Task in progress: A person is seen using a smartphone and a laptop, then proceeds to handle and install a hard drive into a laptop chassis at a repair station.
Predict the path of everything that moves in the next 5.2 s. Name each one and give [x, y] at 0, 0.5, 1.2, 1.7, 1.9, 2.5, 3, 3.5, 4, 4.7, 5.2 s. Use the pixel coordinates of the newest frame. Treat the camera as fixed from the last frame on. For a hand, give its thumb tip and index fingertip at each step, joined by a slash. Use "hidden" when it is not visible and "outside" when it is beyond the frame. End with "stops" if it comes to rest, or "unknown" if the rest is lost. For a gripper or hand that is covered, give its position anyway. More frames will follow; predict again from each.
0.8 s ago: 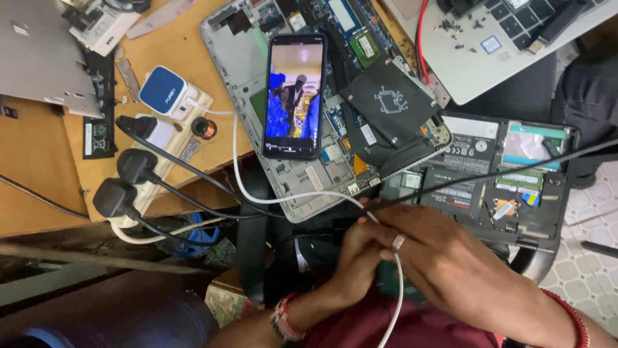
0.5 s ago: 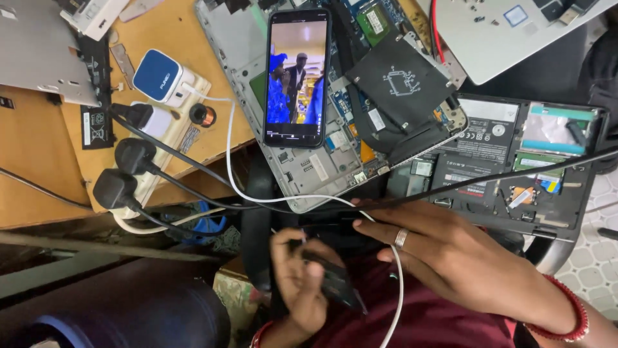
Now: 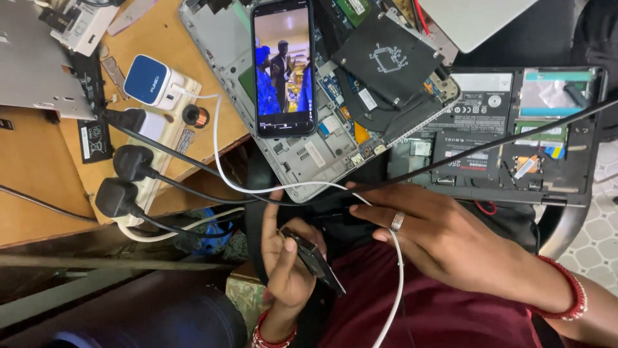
2.5-inch hard drive with green circuit board: [314, 260] [302, 287] [194, 346] outside outside [238, 309] [270, 280] [319, 276] [334, 254] [372, 248] [366, 225]
left hand: [291, 239]/[273, 188] [279, 269]/[274, 205] outside/[149, 323] outside outside [132, 342]/[164, 271] [190, 305]/[201, 269] [226, 304]/[247, 254] [234, 293]/[246, 232] [318, 329]/[323, 295] [295, 306]/[301, 304]
right hand: [380, 236]/[351, 207] [346, 258]/[322, 235] [310, 283]/[265, 264] [341, 315]/[325, 291] outside/[247, 305] [322, 309]/[313, 285] [324, 284]/[335, 266] [369, 256]/[379, 235] [385, 255]/[396, 226] [388, 272]/[408, 243] [386, 274]/[411, 251]

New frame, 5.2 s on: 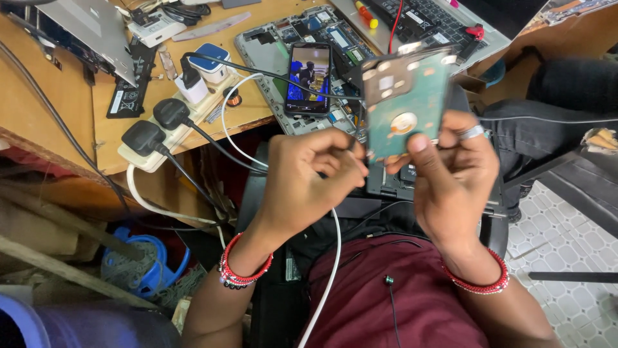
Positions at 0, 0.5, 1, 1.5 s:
2.5-inch hard drive with green circuit board: [406, 104] [392, 116] [383, 131] [384, 144]
left hand: [354, 159]/[356, 163] [353, 128]/[354, 107] [332, 124]/[345, 117] [325, 123]/[336, 118]
right hand: [416, 138]/[429, 127] [407, 148]/[420, 137] [412, 148]/[412, 131] [410, 153]/[410, 130]

